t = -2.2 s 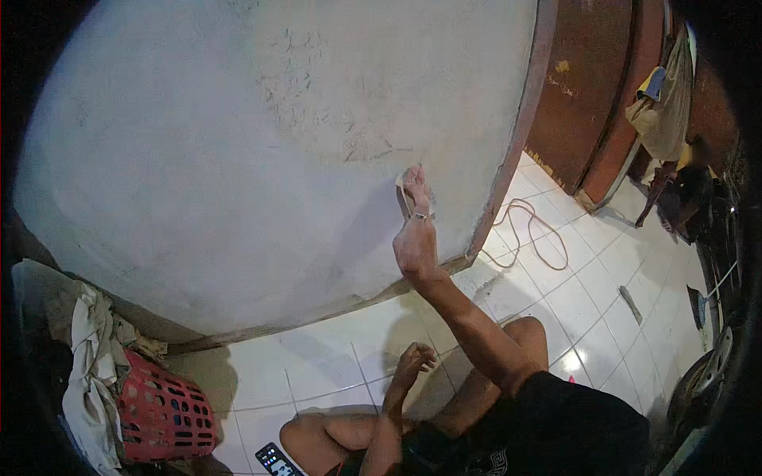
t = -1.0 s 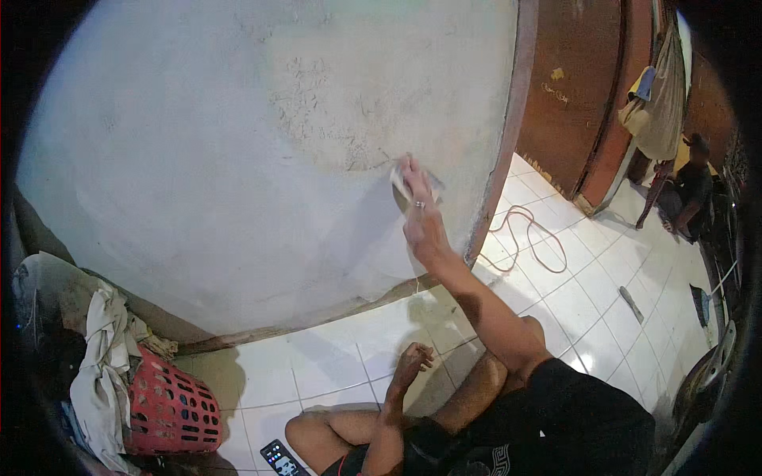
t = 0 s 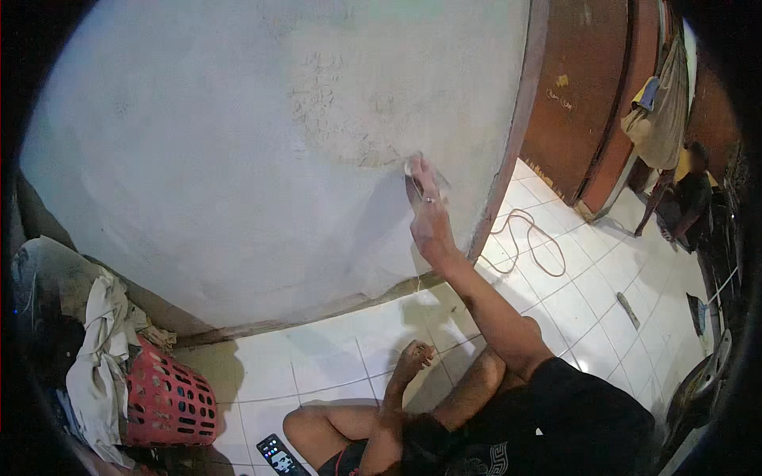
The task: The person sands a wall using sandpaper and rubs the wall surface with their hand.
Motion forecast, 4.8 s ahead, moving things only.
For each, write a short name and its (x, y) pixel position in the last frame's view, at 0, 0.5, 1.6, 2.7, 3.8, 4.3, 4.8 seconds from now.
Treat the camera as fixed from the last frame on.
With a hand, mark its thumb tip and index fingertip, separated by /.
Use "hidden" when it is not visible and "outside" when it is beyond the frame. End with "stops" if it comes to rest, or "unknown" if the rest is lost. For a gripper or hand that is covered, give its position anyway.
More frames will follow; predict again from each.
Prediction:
large reddish-brown folded sandpaper: (425, 180) (422, 172) (415, 187) (414, 200) (414, 341) stops
left hand: (431, 347)/(429, 349) (431, 347)/(429, 349) (433, 347)/(429, 351) (432, 346)/(428, 348) (402, 345)/(400, 337) stops
right hand: (424, 201)/(418, 165) (422, 197)/(416, 159) (415, 205)/(406, 169) (410, 217)/(403, 187) (420, 351)/(411, 339) (423, 342)/(411, 341) (418, 346)/(410, 345)

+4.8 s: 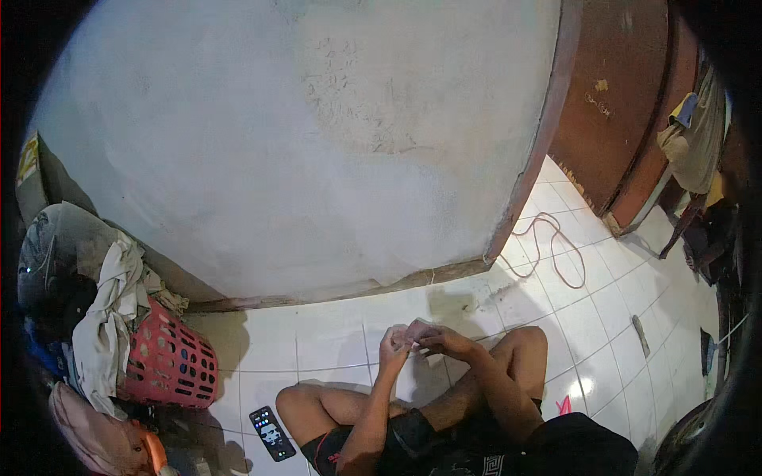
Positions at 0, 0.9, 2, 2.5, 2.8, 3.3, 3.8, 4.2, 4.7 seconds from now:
large reddish-brown folded sandpaper: (418, 331) (407, 159) (422, 163) (397, 150) (397, 157) (353, 145) (311, 81) (315, 67) (318, 67)
right hand: (422, 339)/(415, 337) (428, 183)/(401, 163) (446, 184)/(415, 163) (427, 178)/(397, 154) (417, 180)/(393, 154) (368, 173)/(350, 139) (328, 113)/(316, 69) (329, 104)/(326, 59) (338, 97)/(330, 55)

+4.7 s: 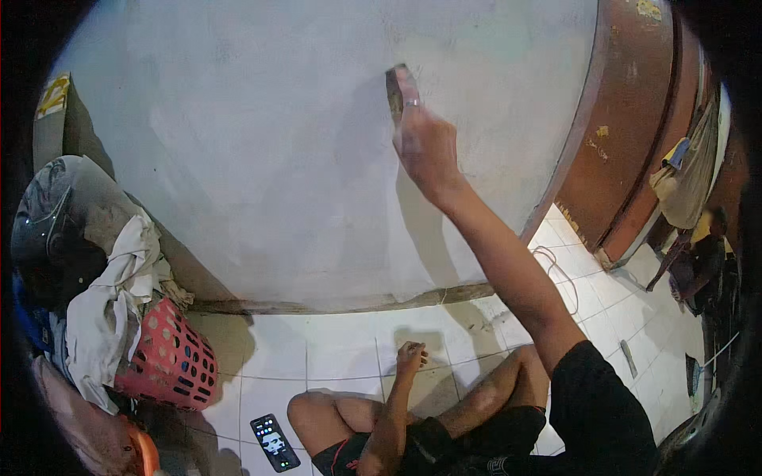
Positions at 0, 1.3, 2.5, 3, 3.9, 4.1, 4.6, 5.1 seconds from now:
large reddish-brown folded sandpaper: (398, 88) (458, 42) (446, 39) (447, 39) (437, 94) (453, 50) (444, 138) (473, 199)
small gray piece of sandpaper: hidden hidden hidden hidden (412, 359) (411, 360) (403, 352) (395, 173)
left hand: (423, 343)/(423, 345) (422, 344)/(421, 347) (422, 346)/(421, 348) (423, 347)/(422, 350) (417, 349)/(416, 351) (414, 349)/(414, 352) (406, 341)/(405, 346) (412, 167)/(404, 164)
right hand: (410, 119)/(410, 80) (461, 75)/(469, 47) (455, 73)/(460, 35) (460, 71)/(462, 30) (438, 125)/(440, 109) (447, 79)/(453, 65) (444, 160)/(446, 136) (479, 217)/(474, 191)

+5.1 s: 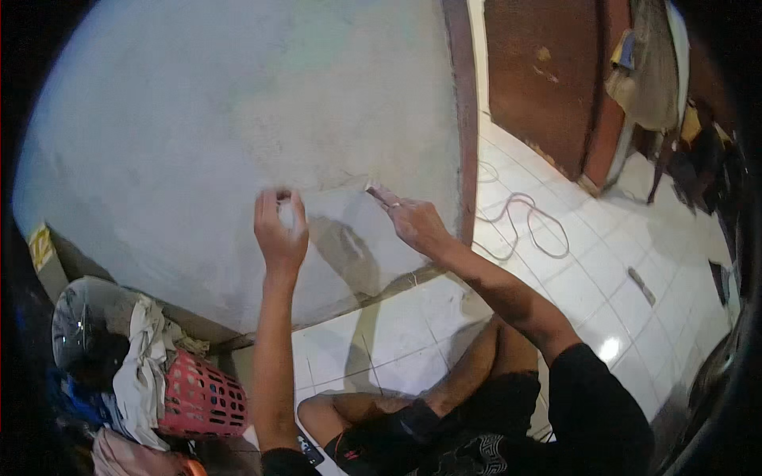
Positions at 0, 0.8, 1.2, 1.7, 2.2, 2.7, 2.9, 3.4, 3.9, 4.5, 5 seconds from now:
large reddish-brown folded sandpaper: (380, 194) (302, 74) (301, 79) (316, 129) (351, 205) (346, 207) (346, 209) (346, 203) (316, 202) (323, 201) (332, 207)
small gray piece of sandpaper: (285, 209) (277, 146) (279, 145) (277, 167) (275, 187) (274, 205) stops
left hand: (296, 198)/(291, 198) (279, 139)/(270, 110) (283, 140)/(270, 110) (283, 161)/(272, 133) (281, 203)/(277, 177) (279, 209)/(273, 180) (278, 209)/(275, 182) (274, 210)/(272, 183) (274, 211)/(271, 184) stops
right hand: (393, 208)/(377, 186) (297, 99)/(291, 80) (289, 106)/(284, 83) (307, 155)/(298, 131) (350, 225)/(338, 207) (339, 228)/(329, 213) (345, 228)/(330, 211) (343, 225)/(334, 211) (319, 227)/(306, 209) (326, 225)/(311, 206) (328, 226)/(312, 206)

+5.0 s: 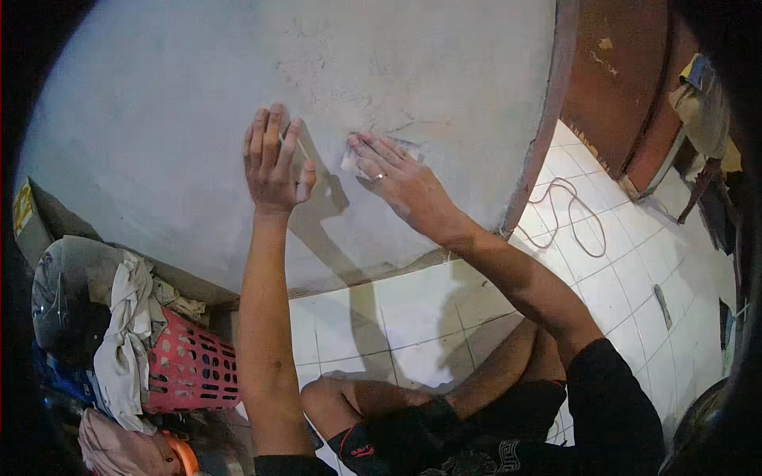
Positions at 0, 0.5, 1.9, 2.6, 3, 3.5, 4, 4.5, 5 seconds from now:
large reddish-brown folded sandpaper: (380, 156) (477, 221) (433, 305) (370, 152) (367, 158) (372, 155) (399, 230) (418, 289) (429, 311)
small gray piece of sandpaper: (299, 151) hidden hidden (453, 303) (450, 308) (447, 314) (454, 291) (462, 290) (465, 287)
left hand: (307, 156)/(297, 117) (302, 159)/(290, 122) (435, 300)/(428, 308) (377, 172)/(366, 142) (383, 169)/(370, 139) (386, 166)/(371, 137) (390, 231)/(390, 207) (393, 287)/(416, 267) (409, 308)/(426, 295)
right hand: (371, 180)/(353, 151) (474, 238)/(466, 215) (441, 309)/(437, 294) (448, 306)/(447, 303) (447, 312)/(447, 306) (445, 322)/(443, 313) (447, 294)/(448, 292) (450, 289)/(449, 288) (455, 285)/(446, 286)

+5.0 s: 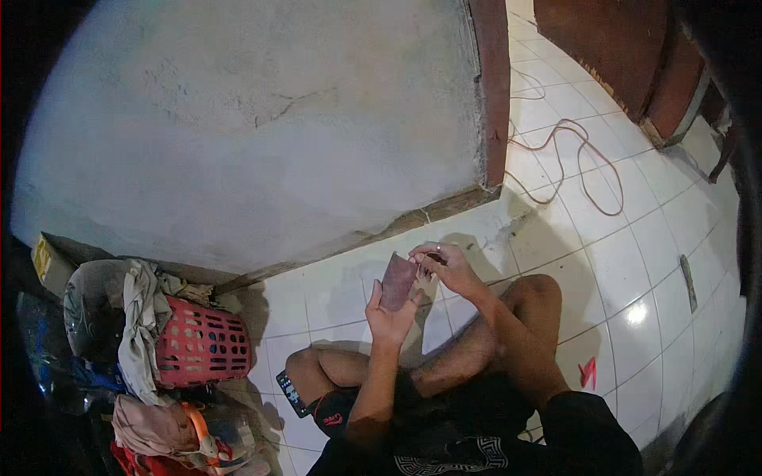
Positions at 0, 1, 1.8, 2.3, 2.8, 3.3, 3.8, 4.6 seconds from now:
large reddish-brown folded sandpaper: (398, 282) (401, 285) (402, 287) (403, 288) (403, 289) (404, 285) (354, 262) (293, 127)
small gray piece of sandpaper: (433, 257) (432, 264) (433, 263) (433, 270) (430, 272) (424, 269) (432, 261) (433, 263)
left hand: (375, 280)/(394, 265) (378, 283)/(397, 272) (382, 284)/(400, 275) (380, 283)/(400, 273) (382, 283)/(401, 274) (386, 282)/(404, 273) (345, 263)/(351, 249) (313, 135)/(276, 112)
right hand: (420, 256)/(412, 256) (419, 263)/(417, 268) (420, 264)/(418, 265) (422, 272)/(426, 270) (424, 276)/(421, 272) (427, 266)/(425, 265) (425, 264)/(434, 267) (420, 270)/(429, 266)

